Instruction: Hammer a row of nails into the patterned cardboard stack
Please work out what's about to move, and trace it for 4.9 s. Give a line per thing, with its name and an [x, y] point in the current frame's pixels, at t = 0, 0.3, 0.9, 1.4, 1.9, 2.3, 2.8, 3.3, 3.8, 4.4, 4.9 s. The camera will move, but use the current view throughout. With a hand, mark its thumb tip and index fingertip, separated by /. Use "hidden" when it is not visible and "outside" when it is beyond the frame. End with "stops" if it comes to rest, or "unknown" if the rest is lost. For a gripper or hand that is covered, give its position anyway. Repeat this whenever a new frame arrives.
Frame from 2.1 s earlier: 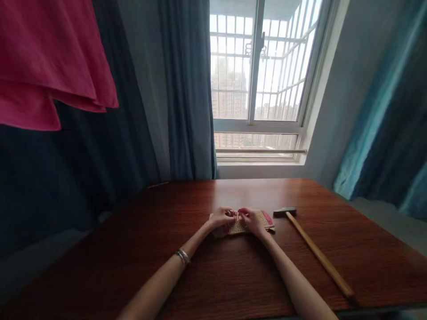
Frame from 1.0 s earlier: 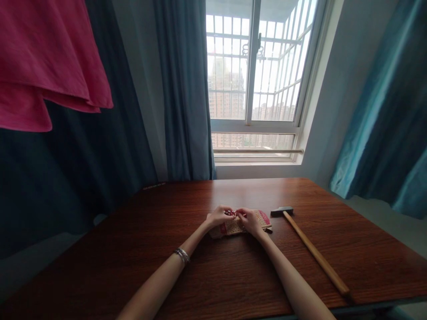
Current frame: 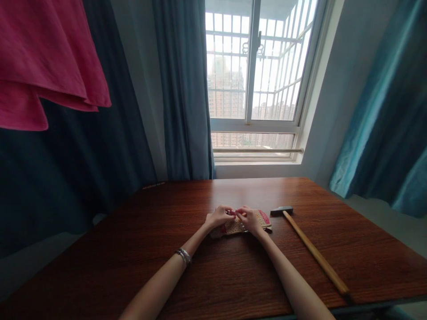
wooden-handled hammer: [306, 241] [306, 241] [306, 241] [306, 241] [306, 239] [298, 230] [270, 229] [266, 231] [265, 232] [265, 233] [264, 236]
right hand: [237, 212]/[234, 214] [237, 213]/[234, 213] [237, 212]/[234, 214] [267, 206]/[264, 201] [296, 228]/[296, 227] [287, 217]/[285, 218] [252, 209]/[247, 206] [247, 211]/[243, 210] stops

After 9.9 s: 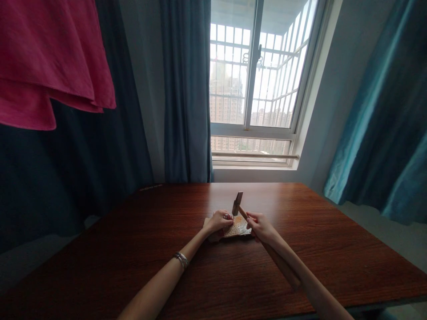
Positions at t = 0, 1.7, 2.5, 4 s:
right hand: [246, 218]/[241, 217] [256, 217]/[256, 211] [257, 217]/[255, 213] [244, 215]/[239, 214]

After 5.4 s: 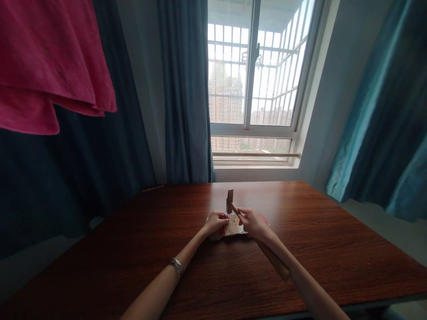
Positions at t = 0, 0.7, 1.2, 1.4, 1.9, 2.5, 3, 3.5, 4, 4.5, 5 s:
wooden-handled hammer: [254, 235] [253, 234] [252, 236] [256, 234] [265, 237] [261, 237] stops
right hand: [239, 215]/[233, 215] [239, 216]/[233, 215] [239, 216]/[233, 216] [242, 213]/[237, 211] [251, 215]/[245, 213] [248, 216]/[243, 213] stops

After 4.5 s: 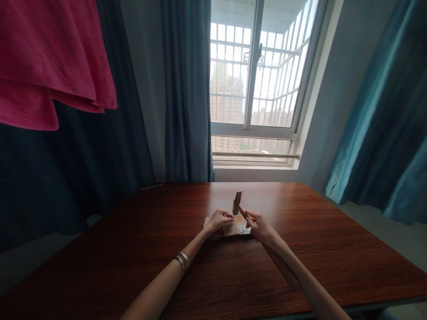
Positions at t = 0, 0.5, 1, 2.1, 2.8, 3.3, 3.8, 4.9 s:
wooden-handled hammer: [260, 238] [258, 236] [262, 236] [261, 239] [248, 236] [249, 237] [247, 235] [257, 234]
left hand: [234, 219]/[234, 219] [234, 219]/[233, 219] [229, 221]/[230, 211] [225, 218]/[225, 220] [226, 218]/[226, 220] [226, 218]/[225, 222] [226, 218]/[224, 223] [226, 220]/[227, 216]
right hand: [246, 216]/[241, 213] [245, 216]/[241, 211] [254, 214]/[252, 206] [250, 221]/[247, 210] [236, 219]/[228, 212] [236, 219]/[228, 213] [235, 218]/[227, 212] [248, 215]/[247, 204]

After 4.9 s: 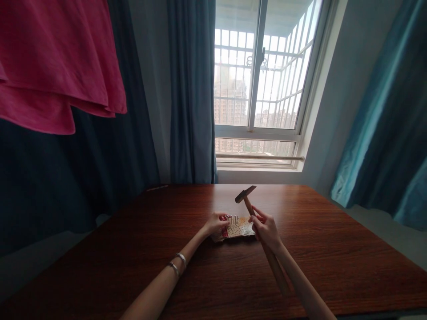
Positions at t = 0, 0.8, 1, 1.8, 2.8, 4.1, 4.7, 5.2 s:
wooden-handled hammer: [262, 236] [264, 240] [261, 242] [254, 242] [251, 241] [265, 247] [261, 246] [259, 246]
right hand: [252, 217]/[251, 206] [255, 221]/[253, 211] [250, 223]/[247, 211] [242, 221]/[236, 214] [239, 223]/[232, 215] [256, 225]/[252, 214] [250, 225]/[246, 214] [247, 225]/[242, 215]

